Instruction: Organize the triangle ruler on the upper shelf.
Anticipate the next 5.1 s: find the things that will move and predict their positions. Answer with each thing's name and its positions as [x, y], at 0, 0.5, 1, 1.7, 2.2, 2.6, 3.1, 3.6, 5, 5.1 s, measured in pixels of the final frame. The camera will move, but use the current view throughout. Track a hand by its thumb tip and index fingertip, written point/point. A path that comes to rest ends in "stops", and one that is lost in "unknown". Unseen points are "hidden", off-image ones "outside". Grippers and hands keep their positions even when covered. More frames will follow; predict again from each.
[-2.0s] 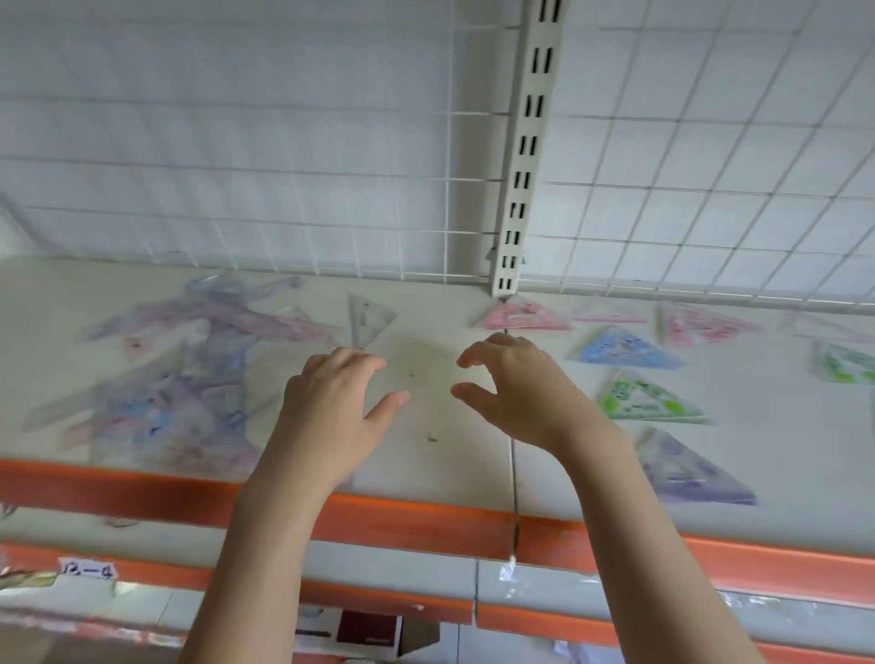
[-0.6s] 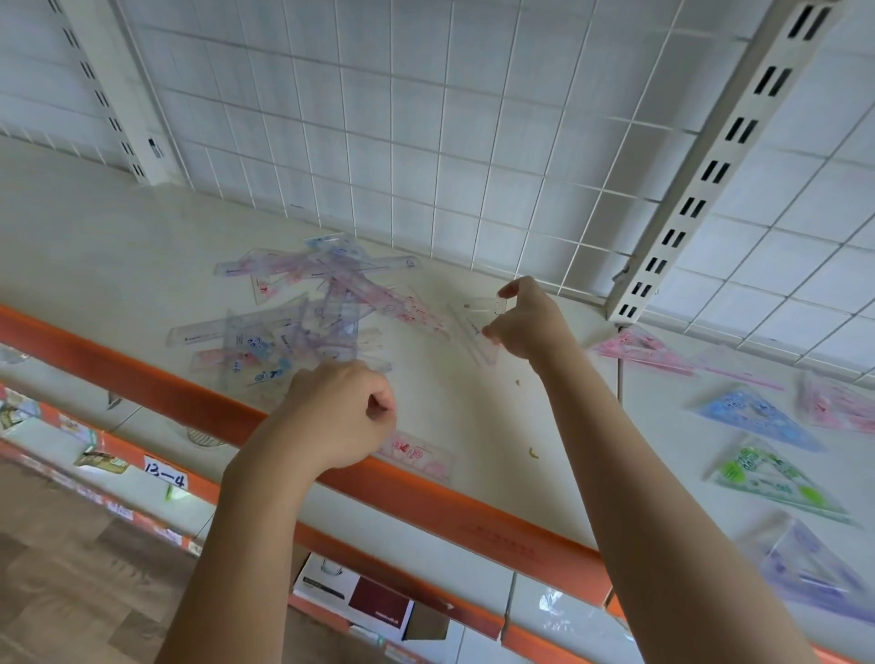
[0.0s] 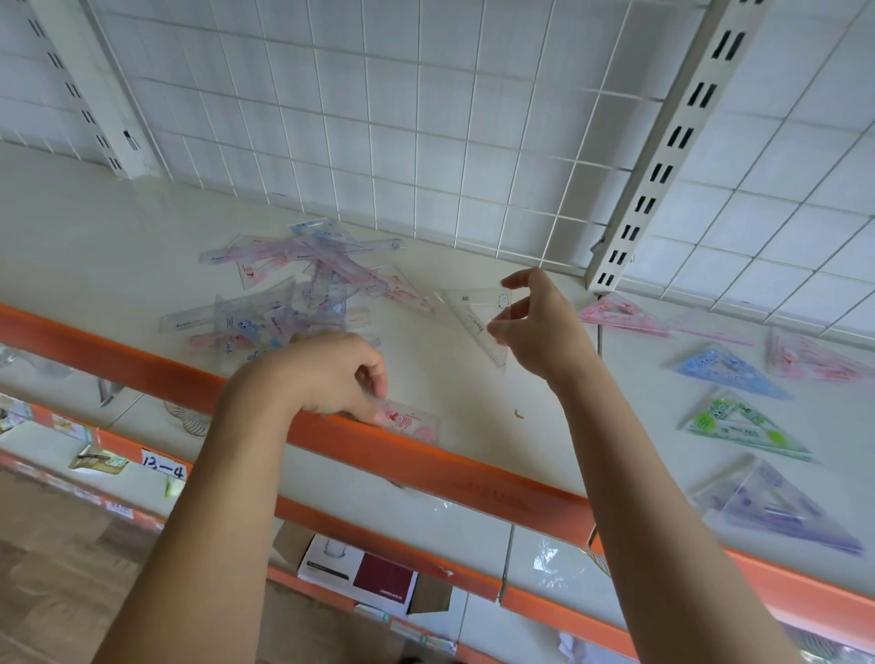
clear triangle ruler: [481, 318] [544, 326] [627, 365] [792, 447] [798, 497] [744, 491] stops
pink patterned straight ruler: [390, 415] [473, 322] [565, 303] [680, 364] [686, 374] [708, 391] outside outside outside outside
left hand: [392, 423]/[386, 399] [457, 317]/[455, 322] [558, 331]/[558, 286] [687, 392]/[682, 350] [675, 414]/[694, 365] [704, 427]/[720, 379] outside outside outside outside
right hand: [502, 322]/[501, 283] [561, 333]/[564, 304] [670, 358]/[667, 339] [798, 467]/[841, 416] [805, 521]/[821, 441] [801, 510]/[839, 434] outside outside outside outside

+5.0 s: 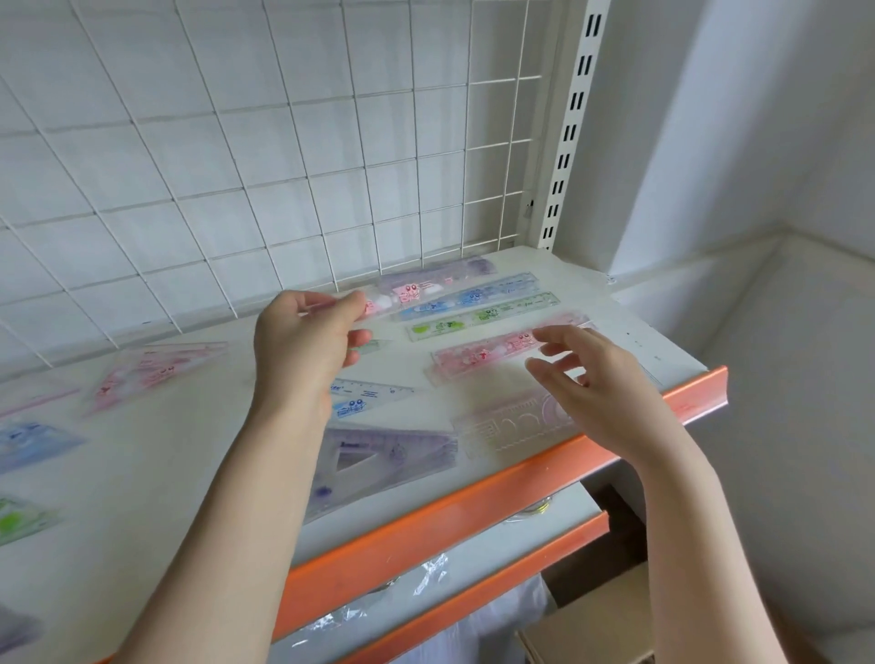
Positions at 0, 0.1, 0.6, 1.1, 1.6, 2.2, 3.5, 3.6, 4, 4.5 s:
pink patterned straight ruler: [390, 296] [429, 302] [520, 329] [508, 342] stops
left hand: [357, 291]/[332, 297] [384, 300]/[366, 298] [471, 318]/[482, 315] [469, 320]/[448, 316] [397, 338]/[385, 322] outside outside outside outside outside
right hand: [531, 356]/[528, 327] [541, 357]/[539, 329] [579, 360]/[579, 335] [571, 363]/[574, 337] [468, 355]/[473, 326] outside outside outside outside outside

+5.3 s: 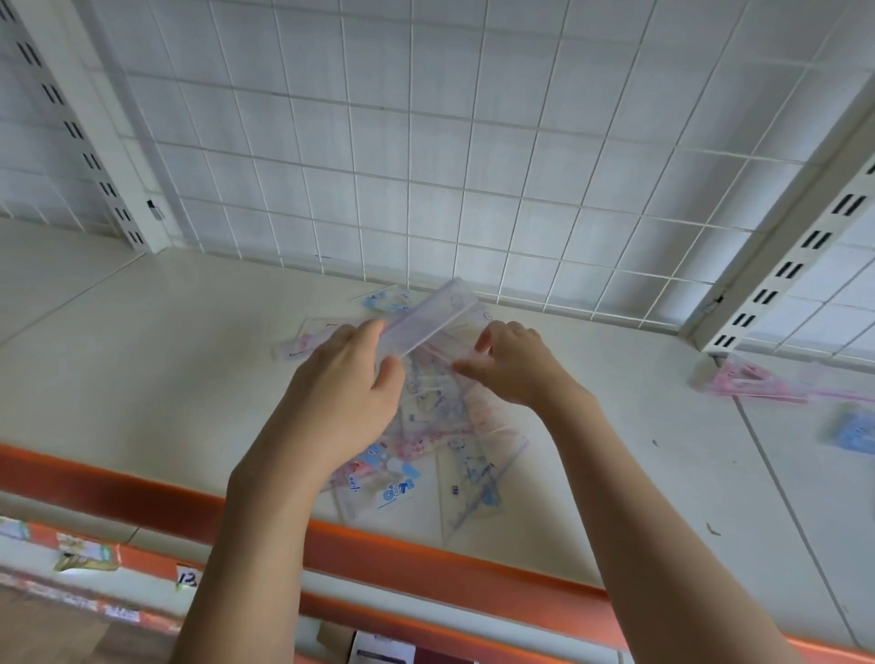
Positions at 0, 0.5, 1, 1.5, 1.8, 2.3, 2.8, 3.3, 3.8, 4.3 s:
translucent purple straight ruler: [417, 323] [521, 324] [874, 434] outside outside outside outside outside outside outside
clear straight ruler: [444, 345] [561, 364] outside outside outside outside outside outside hidden hidden
left hand: [394, 342]/[387, 298] [505, 351]/[491, 291] [833, 467]/[839, 406] outside outside outside outside outside outside outside
right hand: [453, 359]/[476, 349] [598, 397]/[609, 395] outside outside outside outside outside outside outside outside

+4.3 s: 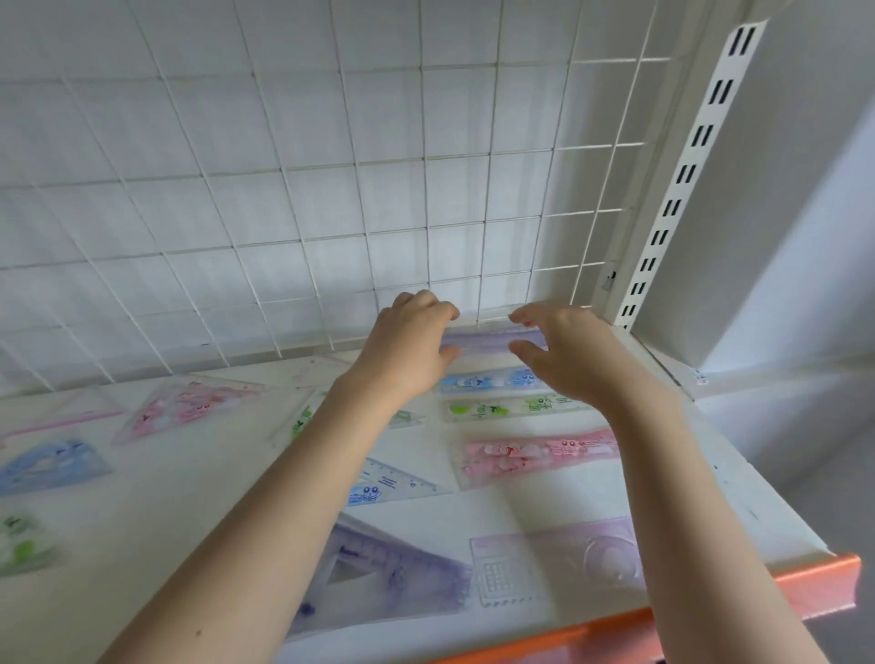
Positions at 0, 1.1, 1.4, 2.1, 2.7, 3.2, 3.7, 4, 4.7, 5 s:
left hand: [460, 339]/[457, 303] outside outside outside outside outside outside outside outside outside
right hand: [512, 337]/[510, 311] outside outside outside outside outside outside outside outside outside

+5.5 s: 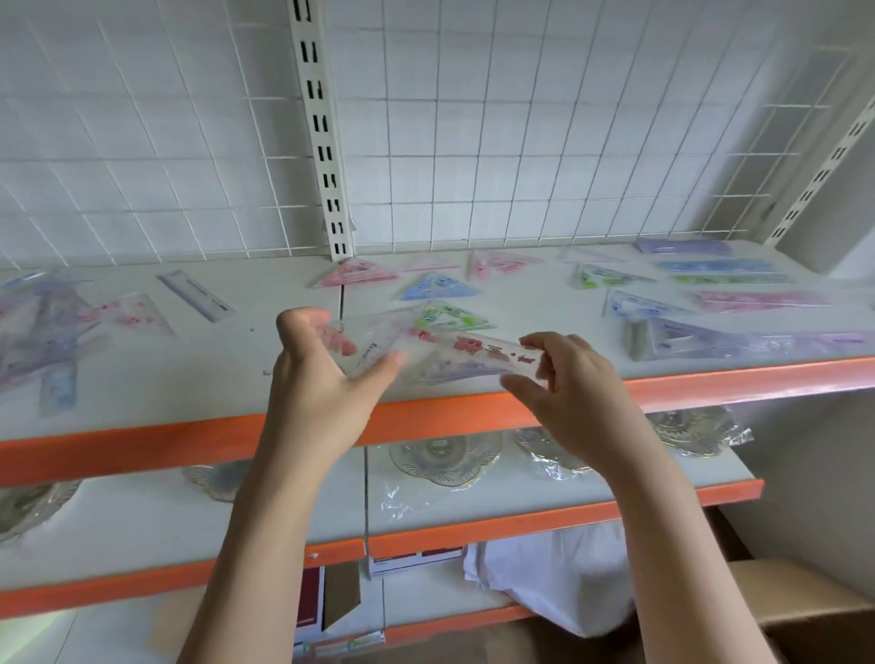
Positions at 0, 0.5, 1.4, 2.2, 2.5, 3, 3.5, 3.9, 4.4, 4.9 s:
clear purple triangle ruler: [372, 342] [457, 351] [466, 365] stops
pink patterned straight ruler: [472, 348] [554, 292] [563, 273] [717, 261] [763, 284] [760, 298] [760, 294] [761, 295] [802, 285] hidden
left hand: [400, 348]/[332, 308] [479, 361]/[462, 301] [514, 355]/[491, 298] [673, 297]/[644, 267] [703, 288]/[679, 257] [712, 285]/[693, 256] [699, 291]/[676, 262] [695, 294]/[671, 266] [618, 306]/[590, 279] [345, 361]/[319, 336]
right hand: [507, 366]/[517, 335] [579, 316]/[591, 311] [599, 287]/[589, 274] [770, 283]/[756, 272] [804, 289]/[786, 278] [799, 291]/[782, 281] [749, 306]/[742, 293] [770, 296]/[741, 286] [666, 289]/[656, 275] [382, 343]/[382, 324]

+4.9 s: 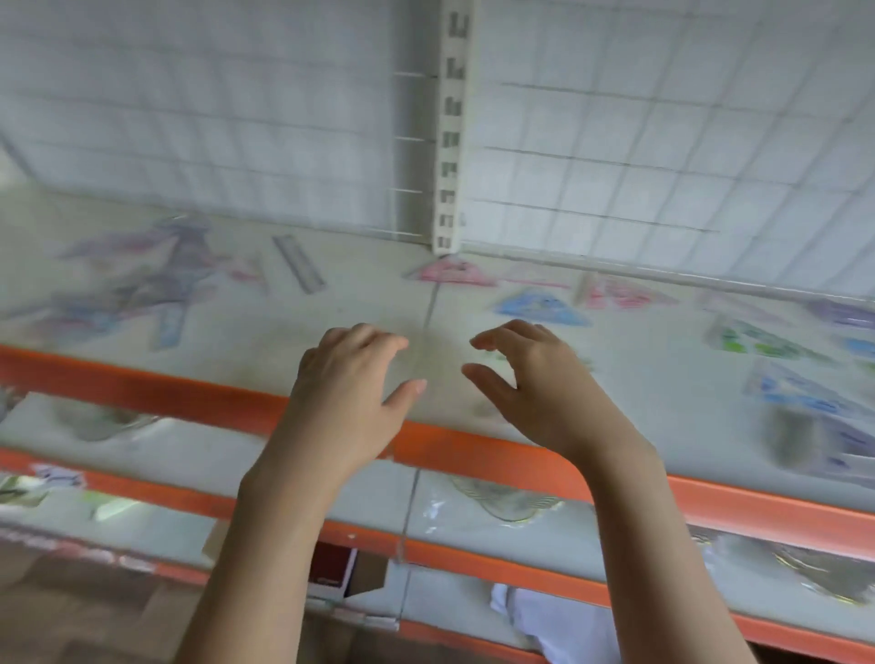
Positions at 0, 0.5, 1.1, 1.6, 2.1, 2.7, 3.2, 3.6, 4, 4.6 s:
clear purple-edged straight ruler: [298, 263] [298, 263] [298, 263] [296, 264] [301, 264] [296, 259] [315, 271] [324, 267] [333, 268] [332, 268]
left hand: [419, 375]/[400, 339] [265, 354]/[250, 317] [241, 301]/[229, 275] [212, 255]/[214, 230] [233, 264]/[253, 228] [236, 265]/[250, 227] [231, 256]/[242, 224] stops
right hand: [464, 365]/[469, 341] [344, 337]/[347, 318] [316, 296]/[317, 289] [302, 282]/[306, 269] [310, 273]/[305, 259] [322, 261]/[306, 257] [288, 266]/[321, 263] [320, 262]/[328, 256] [323, 267]/[338, 258] [332, 261]/[344, 253]

